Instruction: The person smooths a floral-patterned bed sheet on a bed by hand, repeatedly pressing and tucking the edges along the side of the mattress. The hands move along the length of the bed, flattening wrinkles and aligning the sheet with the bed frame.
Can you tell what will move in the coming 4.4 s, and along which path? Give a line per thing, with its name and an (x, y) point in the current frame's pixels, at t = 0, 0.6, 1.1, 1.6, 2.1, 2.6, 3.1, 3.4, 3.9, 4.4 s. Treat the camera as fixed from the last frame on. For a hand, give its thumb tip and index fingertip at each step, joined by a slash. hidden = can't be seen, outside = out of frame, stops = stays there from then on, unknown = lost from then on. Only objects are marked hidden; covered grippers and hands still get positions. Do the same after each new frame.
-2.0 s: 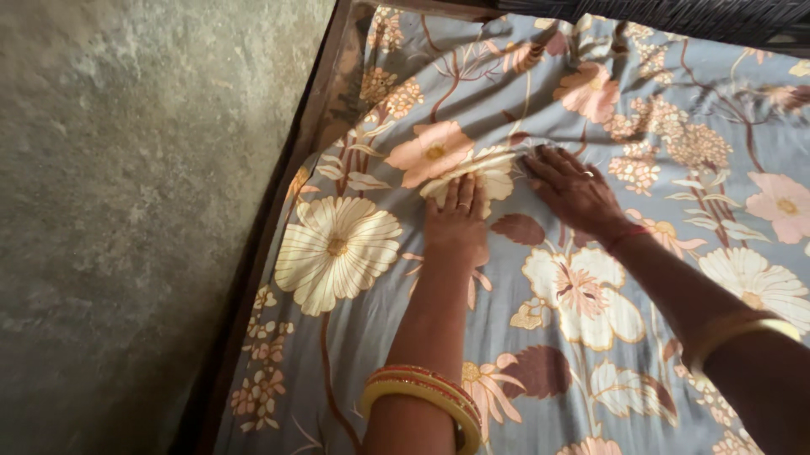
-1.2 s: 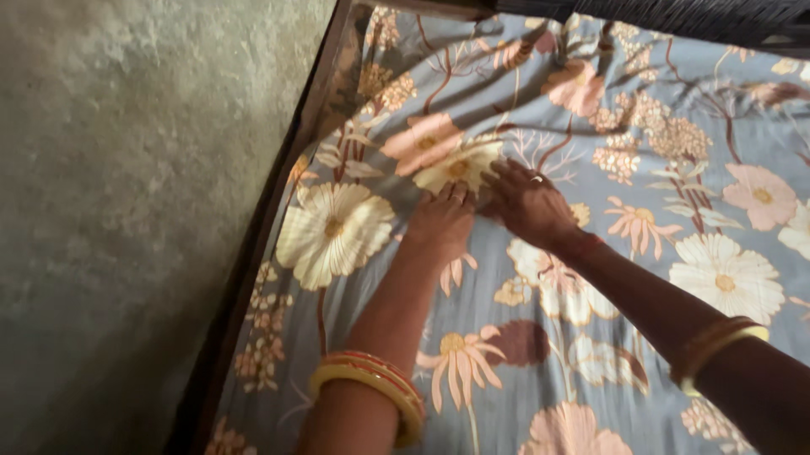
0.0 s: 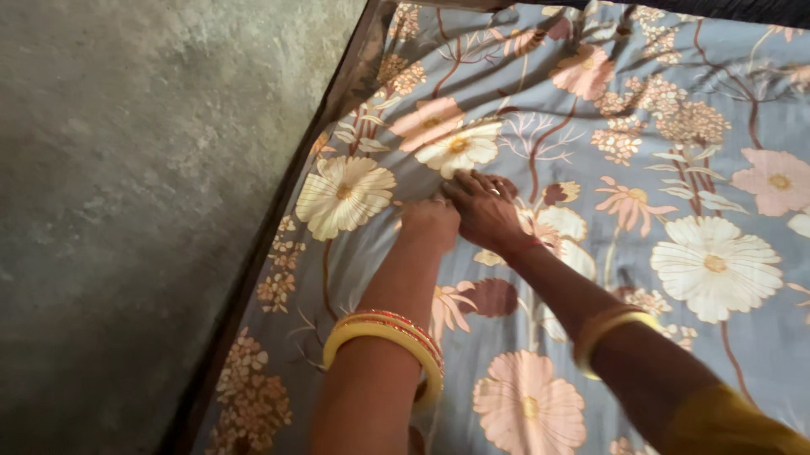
grey floral bed sheet: (544, 234) (557, 222) (567, 223) (582, 209) (528, 254) (532, 245) (522, 240) (517, 233) (511, 197) (530, 170)
left hand: (445, 227)/(444, 203) (447, 214)/(447, 190) (446, 203)/(457, 179) (472, 185)/(481, 147) (478, 184)/(478, 162) (488, 191)/(479, 162) (471, 179)/(474, 159) (460, 179)/(468, 157) (443, 143)/(453, 123) (425, 142)/(434, 124)
right hand: (455, 207)/(446, 183) (448, 207)/(458, 192) (459, 204)/(462, 189) (487, 194)/(488, 147) (466, 195)/(468, 159) (459, 197)/(470, 157) (468, 192)/(469, 156) (467, 183)/(463, 148) (480, 133)/(483, 107) (438, 190)/(423, 170)

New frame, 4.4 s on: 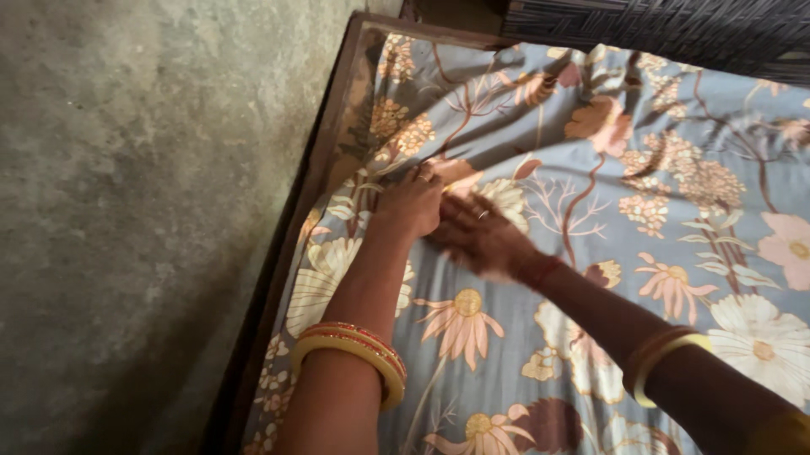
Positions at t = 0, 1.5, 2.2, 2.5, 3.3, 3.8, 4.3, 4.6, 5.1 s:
grey floral bed sheet: (557, 240) (512, 204) (523, 206) (528, 219) (528, 223) (523, 229) (521, 231) (519, 223) (548, 238)
left hand: (428, 202)/(436, 178) (381, 151)/(366, 146) (392, 156)/(390, 138) (433, 212)/(426, 182) (423, 203)/(418, 159) (406, 198)/(413, 174) (406, 203)/(418, 177) (414, 202)/(415, 161) (455, 226)/(464, 182)
right hand: (450, 261)/(430, 237) (395, 140)/(398, 136) (404, 152)/(393, 131) (437, 191)/(428, 164) (433, 231)/(421, 199) (436, 247)/(414, 223) (410, 230)/(395, 202) (422, 204)/(407, 188) (468, 227)/(461, 208)

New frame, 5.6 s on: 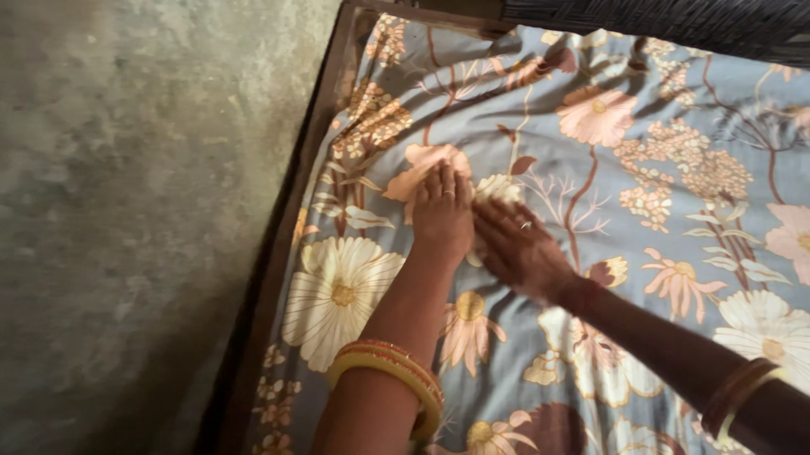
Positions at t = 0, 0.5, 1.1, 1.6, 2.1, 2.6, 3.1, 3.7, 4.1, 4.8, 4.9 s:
grey floral bed sheet: (563, 238) (533, 249) (530, 249) (579, 257) (559, 264) (573, 341) (566, 343) (541, 274) (535, 272) (538, 284) (538, 284)
left hand: (463, 210)/(457, 170) (461, 209)/(457, 168) (464, 203)/(459, 160) (475, 224)/(492, 187) (515, 255)/(521, 205) (526, 284)/(543, 236) (512, 311)/(531, 222) (494, 301)/(512, 207) (482, 298)/(489, 220) (519, 280)/(516, 197) (525, 278)/(516, 192)
right hand: (486, 254)/(478, 215) (522, 176)/(518, 168) (503, 160)/(500, 131) (494, 287)/(484, 245) (567, 214)/(574, 183) (562, 285)/(566, 243) (555, 291)/(566, 242) (555, 197)/(561, 171) (519, 191)/(524, 158) (510, 202)/(521, 158) (512, 200)/(521, 158)

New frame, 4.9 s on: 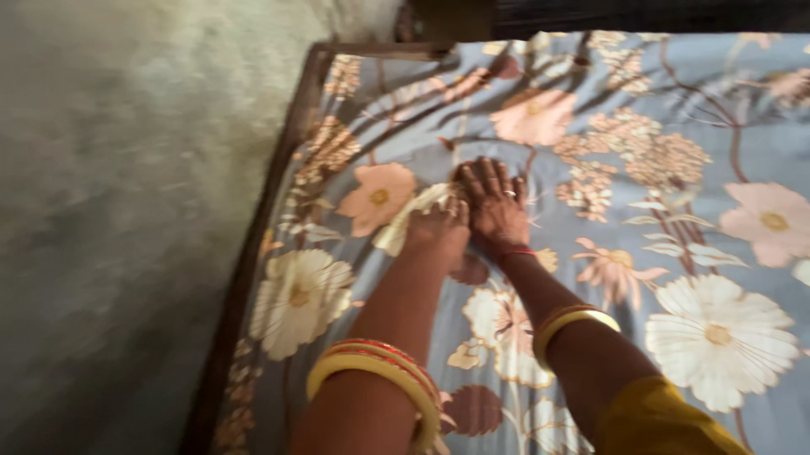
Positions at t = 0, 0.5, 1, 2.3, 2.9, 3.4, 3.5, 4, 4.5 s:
grey floral bed sheet: (487, 281) (493, 279) (507, 262) (516, 280) (513, 216) (477, 191) (471, 187) (448, 183) (437, 183)
left hand: (470, 275)/(459, 197) (439, 227)/(460, 186) (443, 180)/(456, 151) (461, 202)/(458, 163) (427, 193)/(433, 172) (402, 112)/(397, 104) (398, 108)/(391, 104) (366, 108)/(334, 103) (332, 96)/(328, 98)
right hand: (461, 204)/(466, 165) (466, 201)/(467, 167) (518, 188)/(535, 154) (440, 200)/(442, 171) (422, 187)/(419, 148) (411, 88)/(410, 78) (409, 85)/(409, 67) (385, 84)/(385, 61) (346, 47)/(348, 41)

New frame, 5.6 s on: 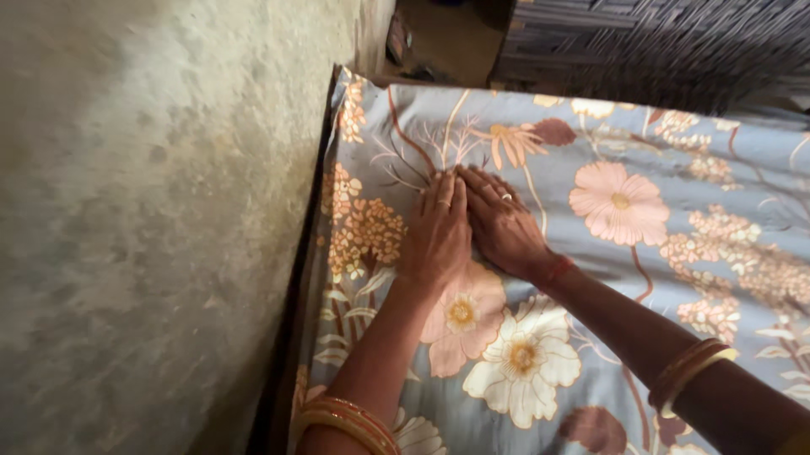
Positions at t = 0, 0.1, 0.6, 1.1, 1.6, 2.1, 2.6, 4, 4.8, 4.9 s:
grey floral bed sheet: (563, 316) (558, 318) (558, 282) (553, 308) (541, 308) (522, 261) (518, 255) (577, 321) (561, 293) (558, 292)
left hand: (463, 214)/(454, 173) (462, 219)/(452, 173) (455, 186)/(441, 147) (457, 177)/(444, 152) (464, 177)/(438, 149) (433, 174)/(406, 142) (433, 175)/(403, 146) (503, 230)/(486, 189) (486, 218)/(476, 175) (487, 216)/(477, 173)
right hand: (467, 217)/(455, 179) (465, 213)/(454, 176) (463, 160)/(451, 134) (449, 237)/(432, 215) (443, 250)/(423, 214) (412, 153)/(388, 125) (381, 124)/(367, 93) (501, 245)/(497, 202) (532, 187)/(522, 155) (553, 174)/(555, 145)

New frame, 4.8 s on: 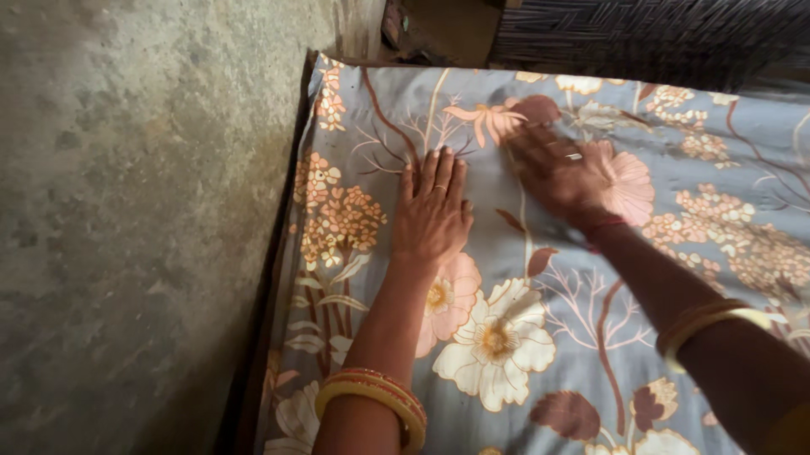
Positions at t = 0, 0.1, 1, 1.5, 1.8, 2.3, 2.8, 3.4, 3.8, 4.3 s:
grey floral bed sheet: (544, 278) (543, 277) (527, 290) (519, 270) (519, 272) (511, 269) (513, 304) (515, 296) (527, 325) (538, 310)
left hand: (468, 203)/(457, 159) (469, 200)/(458, 157) (455, 178)/(441, 136) (412, 131)/(391, 99) (443, 165)/(427, 132) (453, 172)/(438, 131) (429, 202)/(414, 155) (401, 205)/(376, 171) (463, 315)/(451, 255) (448, 236)/(433, 190)
right hand: (515, 170)/(504, 137) (540, 156)/(542, 125) (460, 181)/(457, 150) (448, 161)/(447, 128) (449, 163)/(445, 127) (457, 162)/(448, 125) (442, 213)/(435, 177) (437, 219)/(428, 174) (442, 247)/(422, 204) (482, 234)/(472, 195)

